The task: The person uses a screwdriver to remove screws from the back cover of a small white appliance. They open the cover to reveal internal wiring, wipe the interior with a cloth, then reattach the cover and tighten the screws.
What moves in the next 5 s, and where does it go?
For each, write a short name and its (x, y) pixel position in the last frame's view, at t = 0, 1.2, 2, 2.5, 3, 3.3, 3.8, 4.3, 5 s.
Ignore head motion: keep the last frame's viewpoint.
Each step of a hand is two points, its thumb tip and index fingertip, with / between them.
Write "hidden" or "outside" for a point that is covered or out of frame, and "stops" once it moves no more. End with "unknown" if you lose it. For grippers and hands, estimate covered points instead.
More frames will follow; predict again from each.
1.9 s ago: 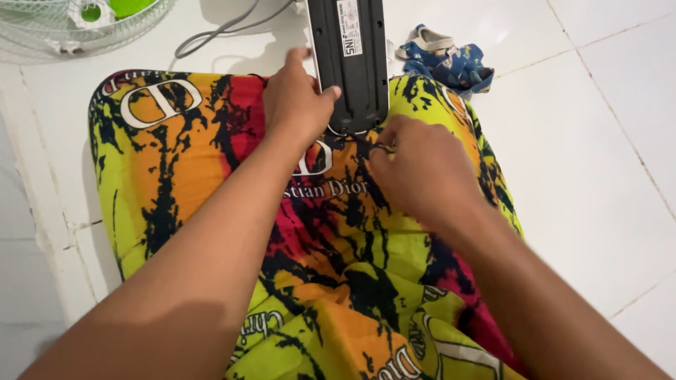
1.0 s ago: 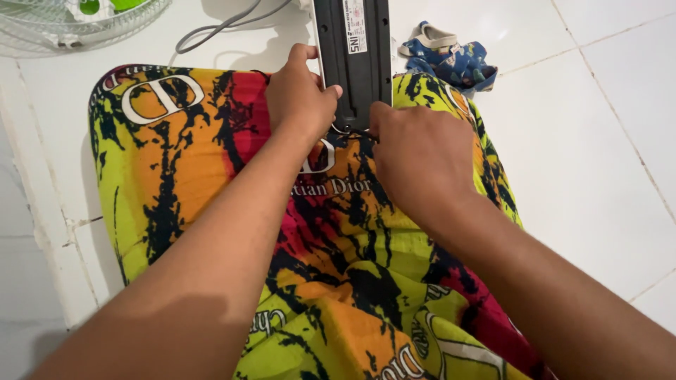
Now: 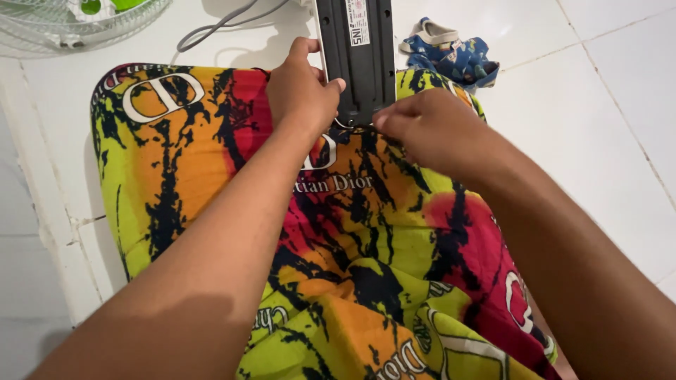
yellow and black screwdriver: (376, 129) (383, 131) (384, 125) (399, 134) (399, 131) (386, 130) (406, 135) (406, 135) (399, 131)
right hand: (381, 124)/(378, 119) (394, 123)/(406, 126) (390, 128)/(396, 101) (386, 142)/(410, 91) (391, 140)/(408, 96) (395, 130)/(412, 103) (397, 143)/(417, 102) (385, 145)/(418, 104) (397, 139)/(413, 116)

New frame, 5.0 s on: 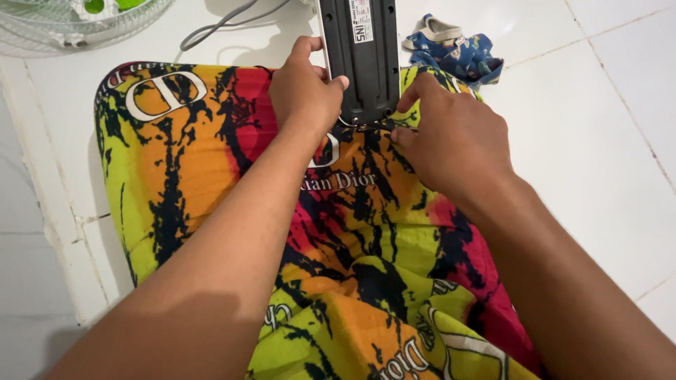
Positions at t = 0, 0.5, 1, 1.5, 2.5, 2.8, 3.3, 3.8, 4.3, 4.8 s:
white fan base housing: (358, 51) (357, 51) (346, 48) (319, 46) (329, 48) (326, 44) (323, 50) (325, 56) (330, 58) (330, 47)
black back cover with label: (360, 38) (360, 40) (349, 35) (320, 32) (331, 29) (330, 28) (326, 32) (330, 27) (333, 26) (339, 27)
yellow and black screwdriver: (401, 129) (422, 128) (451, 62) (417, 51) (415, 49) (432, 30) (368, 52) (360, 56) (349, 28) (409, 61)
left hand: (343, 83)/(322, 48) (341, 83)/(321, 49) (341, 93)/(307, 41) (298, 110)/(270, 33) (349, 34)/outside (342, 33)/outside (334, 42)/outside (329, 49)/outside (329, 48)/outside (348, 27)/outside
right hand: (399, 137)/(415, 114) (415, 136)/(429, 114) (460, 67)/(470, 54) (423, 57)/(420, 50) (425, 58)/(396, 37) (417, 15)/(418, 15) (346, 15)/(343, 2) (344, 14)/(344, 9) (339, 12)/(344, 11) (368, 41)/(375, 44)

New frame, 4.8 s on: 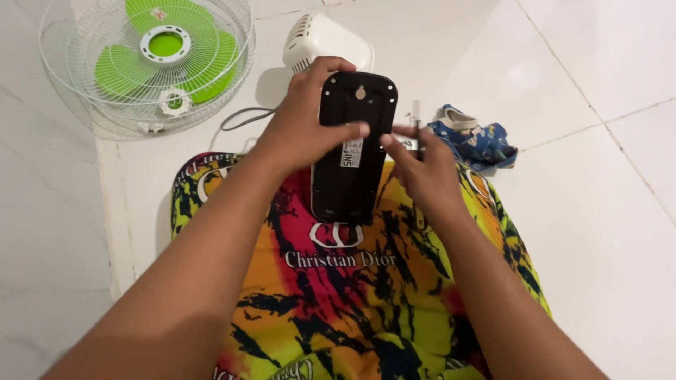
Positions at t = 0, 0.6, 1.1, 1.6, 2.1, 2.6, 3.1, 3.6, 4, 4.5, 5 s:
black back cover with label: (353, 148) (283, 258) (263, 311) stops
yellow and black screwdriver: (420, 158) (363, 271) (384, 227) (374, 220) (367, 215) stops
blue patterned cloth: (473, 140) (473, 140) (473, 140) (473, 140) (461, 134) (491, 127) (487, 172) (349, 190) (346, 209) (352, 203) (358, 186)
left hand: (365, 133)/(348, 68) (306, 21)/(325, 54) (320, 71)/(321, 73) (327, 96)/(315, 74) (323, 110)/(310, 71) (316, 106)/(314, 64) (314, 107)/(314, 67) (310, 95)/(320, 70) (315, 95)/(321, 74) (321, 97)/(323, 71) (323, 95)/(326, 69)
right hand: (383, 140)/(391, 139) (308, 223)/(317, 243) (383, 183)/(376, 188) (407, 183)/(426, 148) (471, 146)/(517, 128) (527, 113)/(528, 117) (506, 41)/(522, 40) (328, 110)/(338, 78) (326, 144)/(322, 118) (354, 125)/(343, 85) (388, 129)/(364, 90)

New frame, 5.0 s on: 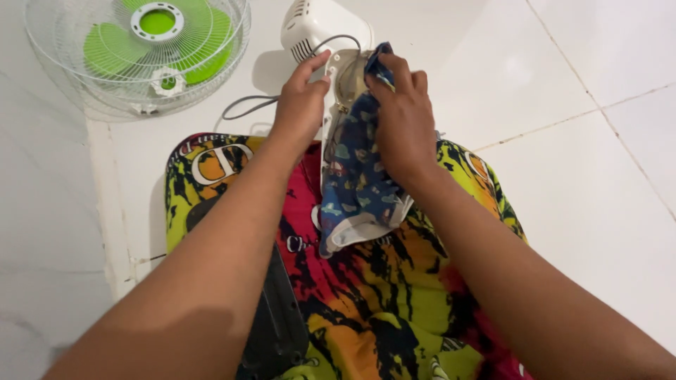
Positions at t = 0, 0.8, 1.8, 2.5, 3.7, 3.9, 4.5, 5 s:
white fan base housing: (351, 125) (353, 125) (349, 118) (342, 107) (345, 112) stops
blue patterned cloth: (361, 169) (353, 194) (361, 217) (352, 280) stops
left hand: (326, 78)/(329, 53) (327, 81)/(325, 56) (329, 107)/(310, 73) (310, 103)/(304, 51) (313, 108)/(306, 56) stops
right hand: (391, 113)/(368, 73) (350, 156)/(336, 129) (370, 198)/(388, 176) (364, 191)/(362, 181) (349, 182)/(358, 177) (356, 173)/(366, 169) (370, 173)/(362, 168) (359, 180)/(362, 175)

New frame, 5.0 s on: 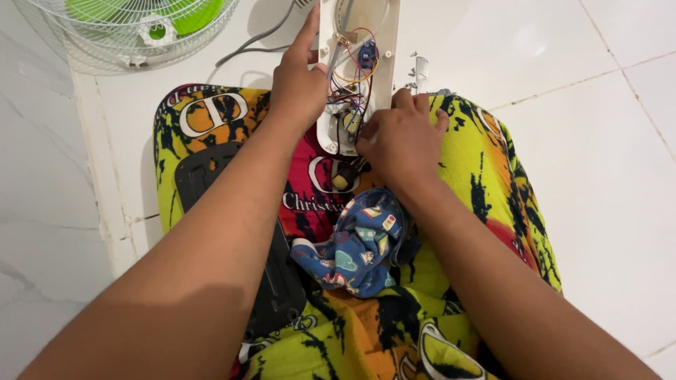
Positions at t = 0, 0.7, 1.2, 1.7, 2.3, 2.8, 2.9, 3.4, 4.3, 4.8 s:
left hand: (320, 66)/(314, 8) (322, 67)/(315, 7) (333, 85)/(312, 19) (351, 112)/(345, 98) (350, 110)/(347, 97) (351, 108)/(346, 99) (351, 109)/(346, 100) (353, 107)/(344, 99) (351, 104)/(345, 93) (351, 105)/(344, 83)
right hand: (368, 144)/(371, 139) (366, 143)/(374, 136) (367, 147)/(375, 144) (384, 111)/(389, 110) (375, 104)/(381, 104) (370, 99)/(377, 97) (369, 97)/(378, 96) (367, 95)/(377, 101) (370, 90)/(377, 98) (375, 99)/(386, 93)

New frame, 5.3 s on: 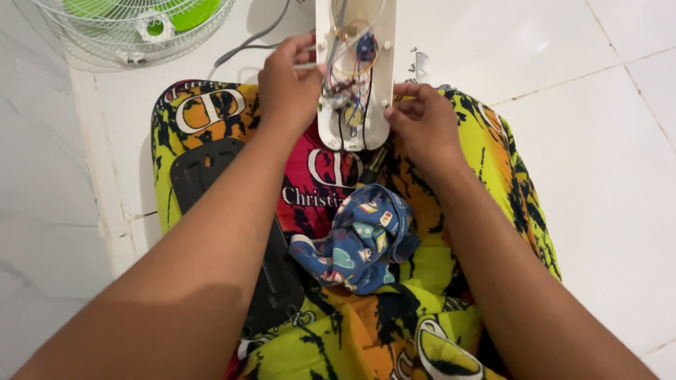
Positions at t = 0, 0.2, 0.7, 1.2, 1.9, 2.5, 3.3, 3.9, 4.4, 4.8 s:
white fan base housing: (355, 63) (365, 21) (365, 19) (368, 33) (367, 25) (367, 42) (369, 44) (366, 44) (364, 39) (361, 26)
black back cover with label: (260, 248) (260, 248) (260, 248) (266, 247) (357, 149) (371, 34) (371, 41) (368, 41) (365, 36) (361, 22)
left hand: (322, 66)/(310, 37) (325, 16)/outside (326, 11)/outside (333, 29)/outside (329, 31)/(331, 8) (319, 19)/(332, 26) (338, 28)/(334, 21) (337, 27)/(329, 16) (349, 36)/(337, 26) (344, 21)/(327, 8)
right hand: (387, 109)/(394, 91) (382, 101)/(393, 90) (384, 135)/(411, 110) (255, 198)/(259, 167) (394, 103)/(386, 114) outside (403, 7)/outside (395, 15)/(421, 5) (379, 39)/(374, 41) (376, 18)/(366, 25)

